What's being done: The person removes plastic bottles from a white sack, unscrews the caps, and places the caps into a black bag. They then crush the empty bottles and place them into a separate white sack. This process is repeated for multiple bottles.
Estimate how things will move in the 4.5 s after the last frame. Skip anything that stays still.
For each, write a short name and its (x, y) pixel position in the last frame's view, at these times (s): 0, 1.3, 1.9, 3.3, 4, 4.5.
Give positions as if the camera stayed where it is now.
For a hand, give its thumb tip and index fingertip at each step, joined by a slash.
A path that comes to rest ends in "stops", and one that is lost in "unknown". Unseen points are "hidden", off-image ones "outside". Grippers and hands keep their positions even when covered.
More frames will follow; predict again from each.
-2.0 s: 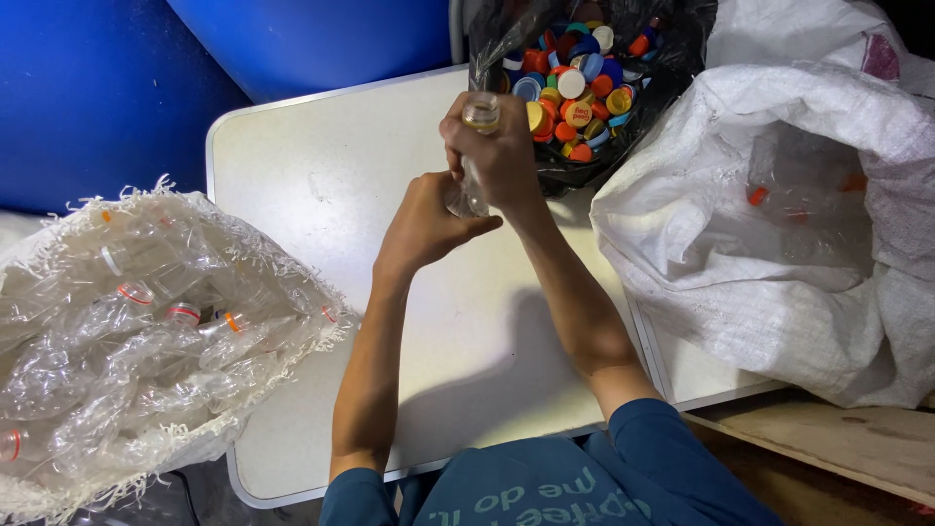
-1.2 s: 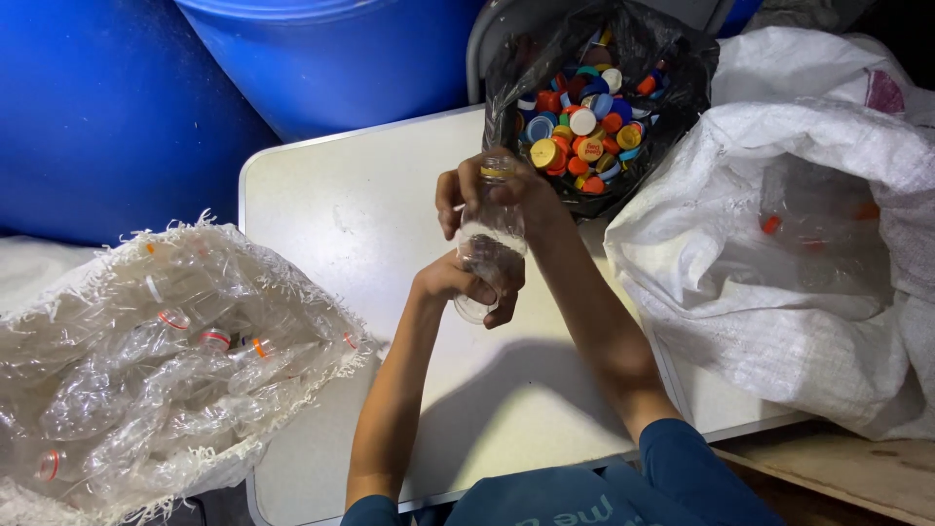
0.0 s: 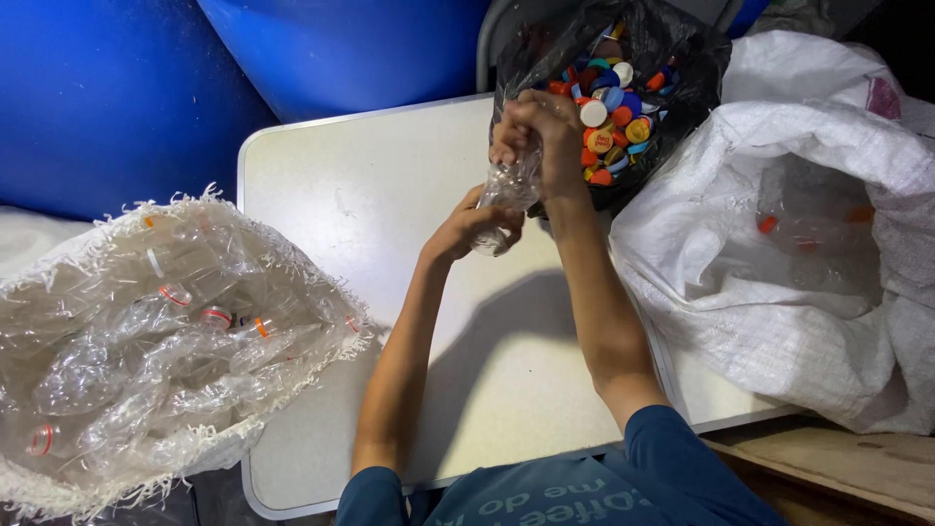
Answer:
clear plastic bottle with yellow neck ring: (510, 183) (517, 228) (514, 197) (514, 187) (488, 215) (494, 208)
left hand: (506, 218)/(514, 205) (465, 283)/(524, 262) (514, 239)/(514, 222) (524, 208)/(513, 203) (478, 275)/(508, 236) (498, 249)/(499, 225)
right hand: (511, 108)/(531, 135) (534, 175)/(536, 189) (530, 127)/(545, 157) (525, 103)/(528, 131) (501, 181)/(483, 171) (496, 160)/(514, 180)

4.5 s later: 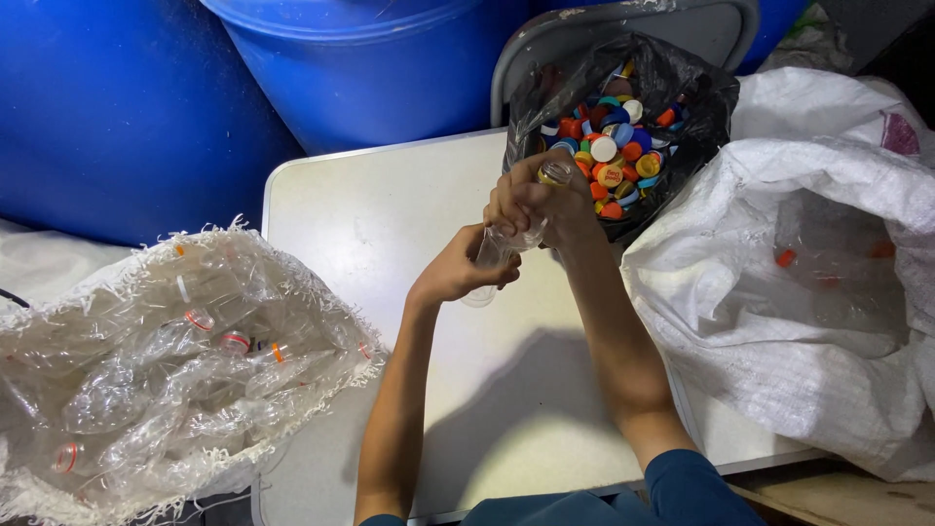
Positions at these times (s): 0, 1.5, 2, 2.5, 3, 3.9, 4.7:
clear plastic bottle with yellow neck ring: (511, 237) (251, 313) (49, 359) (53, 343) (52, 329) stops
left hand: (515, 277)/(516, 253) (238, 354)/(174, 312) (13, 429)/outside outside (49, 393)/outside (239, 346)/(147, 298) (255, 349)/(187, 271)
right hand: (516, 193)/(533, 212) (293, 328)/(263, 297) (114, 348)/(6, 352) (85, 380)/outside (46, 338)/outside (247, 275)/(219, 269) (238, 218)/(222, 214)

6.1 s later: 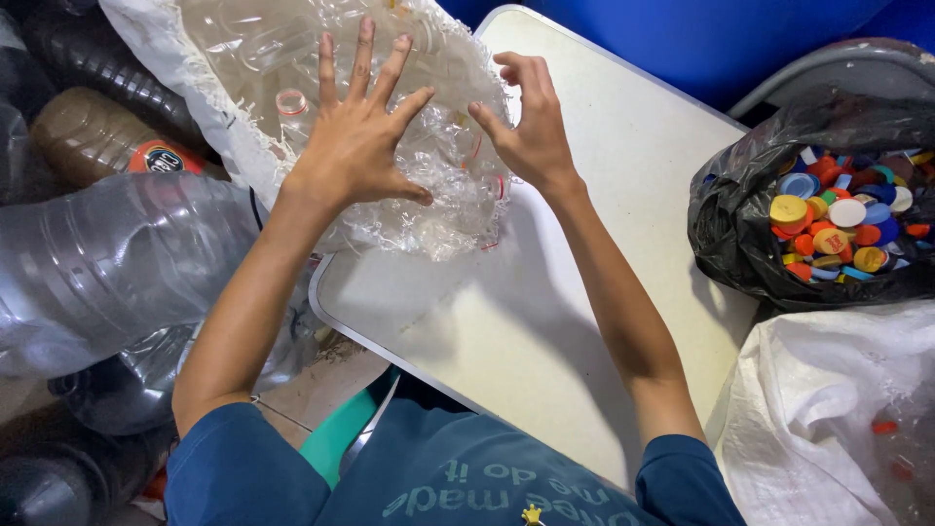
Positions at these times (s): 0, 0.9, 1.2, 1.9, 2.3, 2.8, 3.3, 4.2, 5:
left hand: (424, 207)/(431, 92) (458, 217)/(451, 175) (438, 203)/(427, 200) (427, 226)/(422, 223) (420, 210)/(414, 199) (407, 209)/(402, 203) (420, 222)/(418, 207) (707, 300)/(739, 291) outside
right hand: (469, 113)/(496, 65) (496, 219)/(509, 184) (477, 182)/(508, 161) (451, 216)/(434, 189) (437, 218)/(421, 197) (459, 208)/(471, 187) (494, 203)/(481, 195) (764, 312)/(768, 300) outside

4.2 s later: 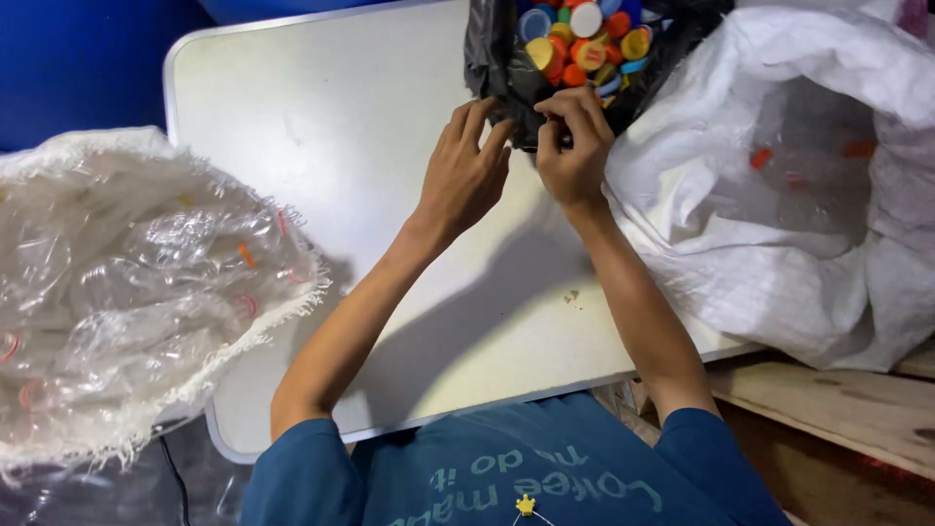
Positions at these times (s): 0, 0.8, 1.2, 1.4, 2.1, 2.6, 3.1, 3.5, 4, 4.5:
clear plastic bottle with orange-red cap: (801, 153) (801, 153) (822, 196) (788, 207) (514, 154) (410, 146) (413, 134) (449, 170) (449, 147) (438, 133)
left hand: (502, 154)/(510, 127) (726, 251)/(756, 213) (730, 250)/(746, 191) (743, 253)/(772, 157) (410, 141)/(540, 160) (327, 131)/(457, 119) (303, 141)/(467, 158) (378, 210)/(478, 198) (435, 248)/(460, 196) (471, 199)/(447, 173)
right hand: (548, 121)/(538, 111) (803, 205)/(847, 155) (804, 205)/(855, 177) (798, 224)/(857, 173) (611, 120)/(550, 93) (482, 45)/(421, 76) (467, 32)/(421, 68) (492, 38)/(434, 70) (460, 50)/(458, 109) (428, 52)/(443, 98)

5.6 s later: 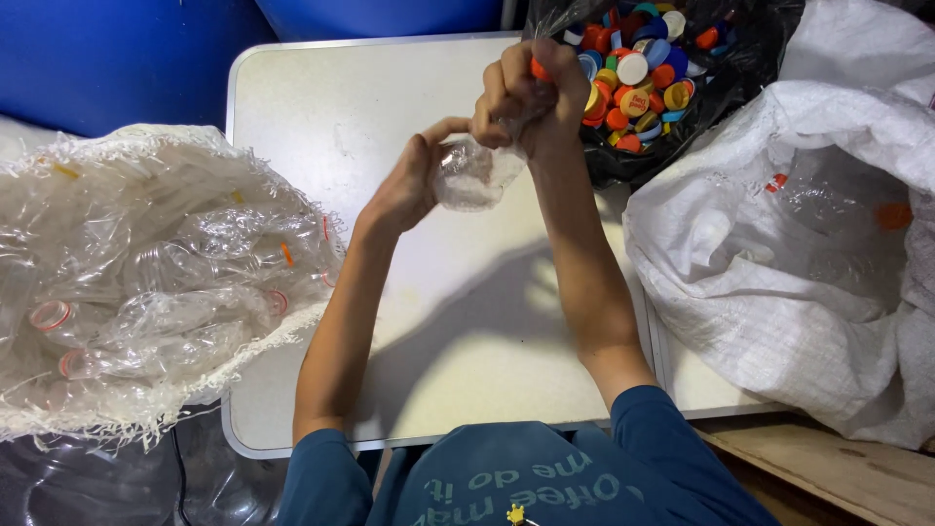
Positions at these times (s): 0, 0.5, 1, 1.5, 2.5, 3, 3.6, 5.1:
clear plastic bottle with orange-red cap: (497, 143) (487, 157) (473, 137) (475, 131) (483, 152) (496, 162) (495, 156) (503, 158)
left hand: (454, 163)/(473, 121) (466, 226)/(491, 193) (483, 178)/(454, 147) (485, 141)/(452, 134) (455, 140)/(486, 166) (474, 184)/(509, 174) (477, 169)/(515, 167) (444, 146)/(525, 176)
right hand: (550, 34)/(533, 96) (491, 118)/(508, 144) (474, 66)/(487, 104) (492, 56)/(506, 91) (509, 66)/(524, 102) (521, 117)/(536, 134) (516, 107)/(529, 126) (532, 83)/(539, 110)

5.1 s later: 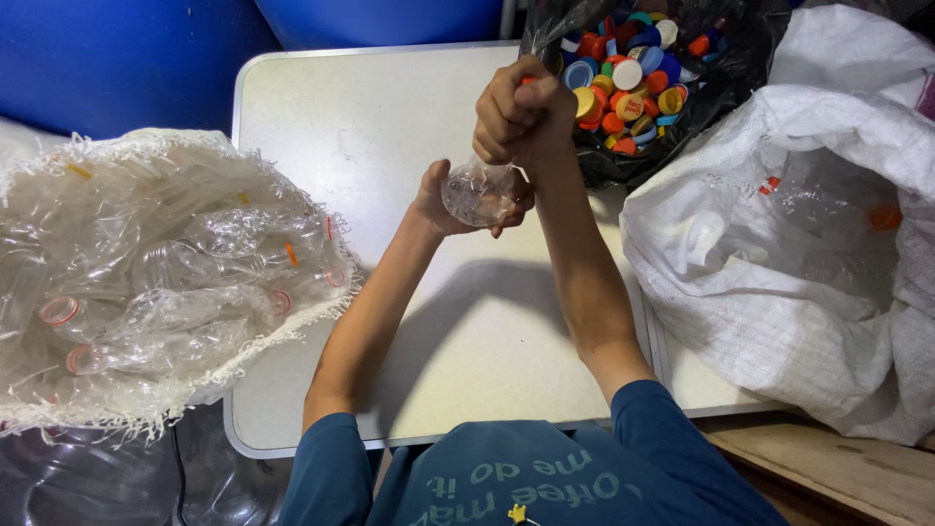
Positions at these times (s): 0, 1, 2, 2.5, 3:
clear plastic bottle with orange-red cap: (497, 164) (477, 155) (455, 134) (454, 129) (364, 137)
left hand: (437, 151)/(519, 181) (445, 88)/(486, 160) (461, 121)/(439, 96) (440, 102)/(452, 103) (358, 141)/(344, 128)
right hand: (526, 90)/(533, 116) (484, 92)/(504, 120) (434, 97)/(450, 126) (434, 88)/(452, 120) (390, 142)/(369, 125)

